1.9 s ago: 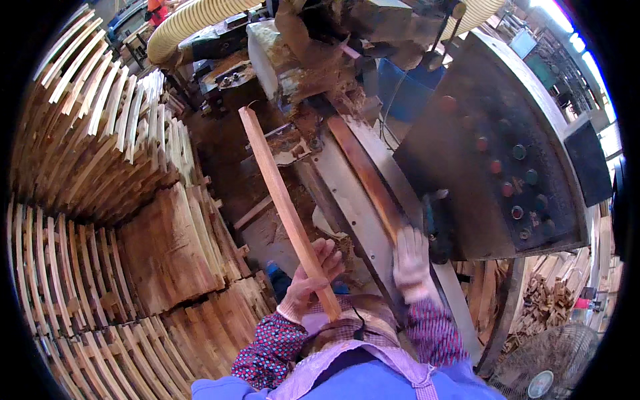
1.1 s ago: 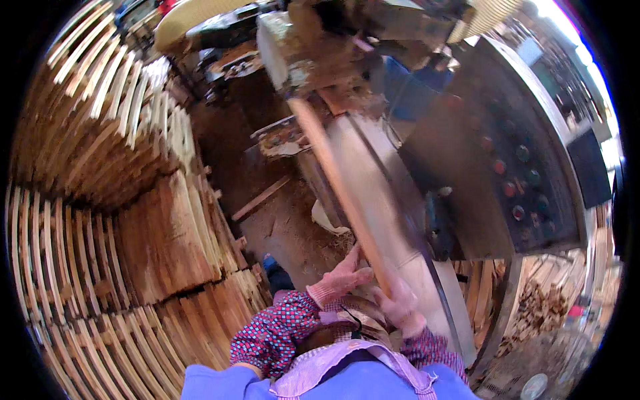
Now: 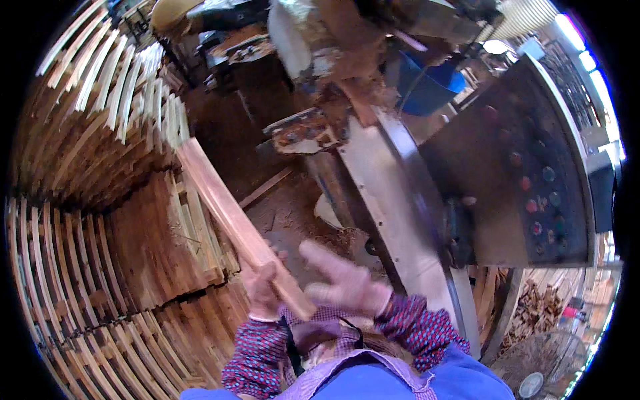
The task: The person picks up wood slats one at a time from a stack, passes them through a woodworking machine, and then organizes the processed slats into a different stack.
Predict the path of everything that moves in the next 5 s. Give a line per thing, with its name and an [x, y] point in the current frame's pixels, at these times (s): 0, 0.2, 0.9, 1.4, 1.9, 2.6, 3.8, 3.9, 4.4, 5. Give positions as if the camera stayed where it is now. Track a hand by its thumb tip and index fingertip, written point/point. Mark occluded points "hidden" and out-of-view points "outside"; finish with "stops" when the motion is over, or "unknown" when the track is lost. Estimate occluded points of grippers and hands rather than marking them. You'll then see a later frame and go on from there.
curved wooden slat: [245, 228] [336, 202] [369, 118] [347, 89] hidden hidden hidden hidden hidden hidden
curved wooden slat: [232, 226] [308, 206] [299, 197] [383, 199] [366, 116] hidden hidden hidden hidden hidden
curved wooden slat: hidden hidden hidden hidden hidden [340, 211] [371, 127] [368, 120] hidden hidden
curved wooden slat: hidden hidden hidden hidden hidden [312, 217] [354, 217] [345, 217] [353, 177] [377, 118]
left hand: [271, 263]/[263, 243] [345, 259]/[337, 238] [329, 243]/[321, 224] [312, 260]/[294, 235] [192, 255]/[171, 243] [336, 262]/[324, 238] [355, 251]/[346, 232] [348, 255]/[338, 235] [339, 255]/[330, 228] [187, 260]/[164, 248]
right hand: [312, 279]/[307, 237] [371, 314]/[383, 279] [385, 159]/[390, 141] [403, 291]/[415, 264] [388, 157]/[391, 139] [370, 310]/[381, 277] [381, 180]/[378, 163] [377, 168]/[375, 151] [376, 283]/[388, 247] [404, 155]/[403, 138]

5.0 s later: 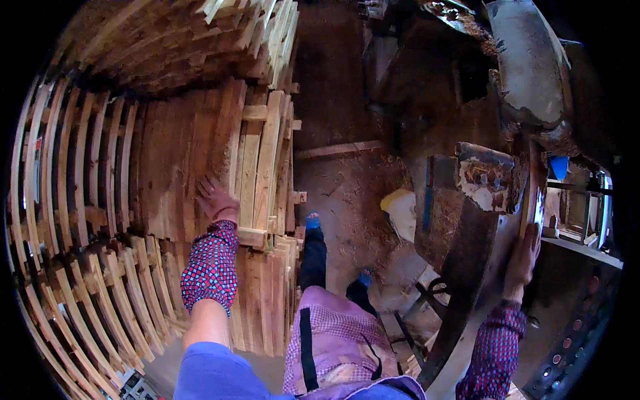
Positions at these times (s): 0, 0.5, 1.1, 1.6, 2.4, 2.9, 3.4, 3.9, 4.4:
curved wooden slat: [533, 195] [552, 186] hidden hidden hidden hidden hidden hidden hidden
curved wooden slat: hidden [371, 269] [532, 250] [550, 213] [555, 217] hidden hidden hidden hidden
curved wooden slat: hidden [342, 247] [453, 287] [438, 267] [462, 282] [515, 290] [539, 190] [548, 173] hidden
curved wooden slat: hidden hidden hidden hidden hidden hidden hidden [384, 258] [511, 257]
curved wooden slat: hidden hidden hidden hidden hidden hidden hidden [379, 269] [456, 272]
left hand: [231, 196]/[209, 171] [360, 291]/[354, 259] [432, 320]/[427, 285] [427, 304]/[420, 270] [444, 318]/[440, 278] [342, 236]/[328, 210] [214, 188]/[204, 177] [371, 308]/[378, 277] [442, 321]/[437, 286]
right hand: [522, 239]/[531, 223] [388, 339]/[409, 298] [489, 299]/[504, 287] [520, 241]/[531, 228] [490, 287]/[499, 264] [462, 342]/[481, 330] [524, 228]/[535, 214] [377, 358]/[400, 320] [470, 331]/[488, 320]

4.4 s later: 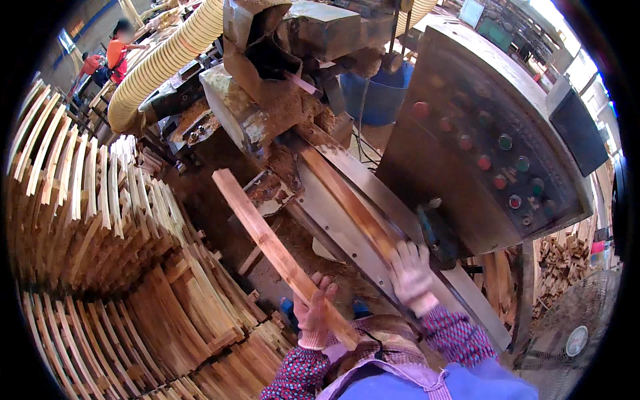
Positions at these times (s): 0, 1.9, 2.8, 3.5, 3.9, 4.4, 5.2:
curved wooden slat: [280, 260] [297, 160] hidden hidden hidden hidden hidden
curved wooden slat: hidden [210, 314] [334, 170] hidden hidden hidden hidden
curved wooden slat: hidden [201, 314] [282, 264] [389, 237] [356, 165] hidden hidden
curved wooden slat: hidden hidden hidden hidden hidden [205, 309] [334, 175]
curved wooden slat: hidden hidden hidden hidden hidden [201, 312] [300, 255]
left hand: [319, 291]/[306, 275] [218, 328]/[217, 325] [319, 297]/[312, 285] [302, 300]/[280, 287] [203, 331]/[183, 331] [221, 319]/[225, 315] [338, 300]/[330, 280]
right hand: [394, 271]/[395, 251] [298, 277]/[288, 261] [372, 216]/[371, 198] [417, 309]/[418, 285] [393, 211]/[388, 193] [305, 253]/[291, 240] [375, 227]/[377, 206]

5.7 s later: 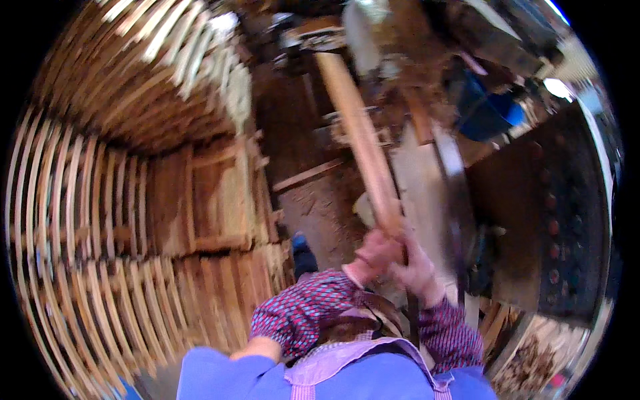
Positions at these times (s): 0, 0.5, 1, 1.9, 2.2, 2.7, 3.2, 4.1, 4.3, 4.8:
curved wooden slat: [368, 150] [444, 178] hidden hidden hidden hidden hidden hidden hidden hidden
curved wooden slat: hidden hidden [194, 192] [438, 218] [430, 147] [423, 115] hidden hidden hidden hidden
curved wooden slat: hidden hidden hidden [366, 194] [346, 183] [376, 167] [428, 164] [432, 143] [421, 135] [424, 127]
curved wooden slat: hidden hidden hidden hidden hidden hidden hidden [215, 232] [246, 235] [257, 259]
curved wooden slat: hidden hidden hidden hidden hidden hidden hidden [209, 233] [238, 236] [247, 261]
left hand: [396, 243]/[396, 222] [232, 226]/[211, 217] [207, 225]/[193, 218] [376, 249]/[374, 230] [359, 247]/[360, 230] [402, 244]/[399, 221] [212, 232]/[195, 227] [220, 244]/[219, 240] [254, 249]/[257, 250] [272, 281]/[272, 272]
right hand: [394, 254]/[407, 221] [450, 251]/[458, 234] [395, 151]/[397, 135] [424, 300]/[439, 284] [437, 204]/[447, 189] [387, 276]/[404, 244] [438, 242]/[448, 228] [444, 200]/[450, 183] [429, 186]/[434, 168] [427, 171]/[430, 156]

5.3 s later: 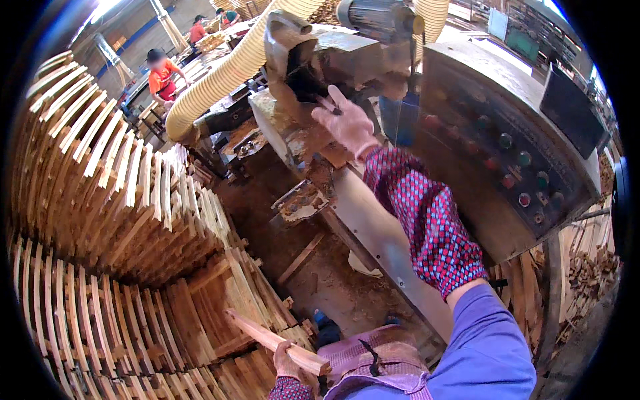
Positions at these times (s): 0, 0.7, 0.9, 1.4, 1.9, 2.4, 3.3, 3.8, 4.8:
curved wooden slat: [277, 341] [292, 316] [298, 309] [306, 290] [275, 278] [403, 259] [339, 172] hidden hidden
curved wooden slat: [273, 346] [288, 321] [294, 314] [302, 296] [278, 282] [326, 259] [324, 249] [380, 201] hidden
long-handled brush: [328, 105] [399, 172] [400, 219] [419, 148] [332, 109] stops
left hand: [286, 344]/[289, 342] [301, 316]/[306, 316] [311, 314]/[313, 312] [323, 300]/[325, 296] [307, 286]/[308, 286] [355, 286]/[355, 273] [371, 284]/[365, 268] [242, 333]/[230, 335] [319, 298]/[327, 280]
right hand: [318, 113]/[332, 90] [400, 175]/[398, 165] [416, 231]/[412, 220] [448, 166]/[442, 152] [330, 224]/[323, 214] [437, 324]/[441, 299] [380, 315]/[375, 286] [417, 251]/[413, 234] [338, 332]/[347, 300]

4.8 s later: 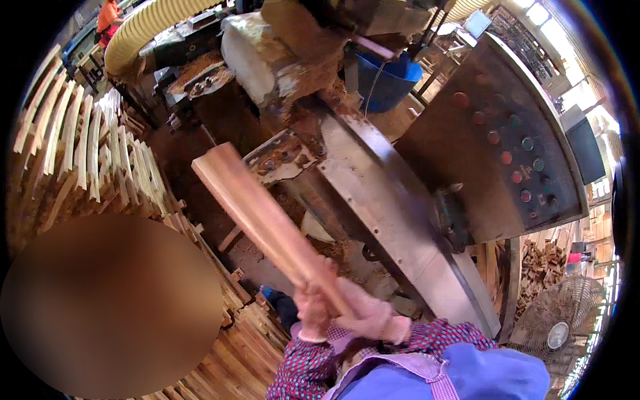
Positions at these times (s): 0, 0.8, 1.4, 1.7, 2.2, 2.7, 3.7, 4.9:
curved wooden slat: [283, 228] [353, 132] hidden hidden hidden hidden hidden hidden
curved wooden slat: [260, 234] [298, 216] [373, 174] [342, 133] [308, 109] hidden hidden hidden
curved wooden slat: hidden hidden hidden hidden [208, 305] [394, 214] [308, 105] hidden
curved wooden slat: hidden hidden hidden hidden hidden [314, 239] [386, 217] hidden
left hand: [319, 289]/[314, 261] [337, 235]/[321, 222] [177, 324]/[158, 325] [151, 336]/[136, 335] [224, 325]/[230, 308] [354, 282]/[339, 261] [302, 292]/[285, 276] [270, 313]/[273, 297]
right hand: [338, 323]/[341, 284] [363, 212]/[354, 194] [423, 223]/[423, 207] [382, 136]/[376, 124] [274, 336]/[264, 305] [429, 281]/[434, 264] [417, 285]/[419, 264] [299, 341]/[288, 301]

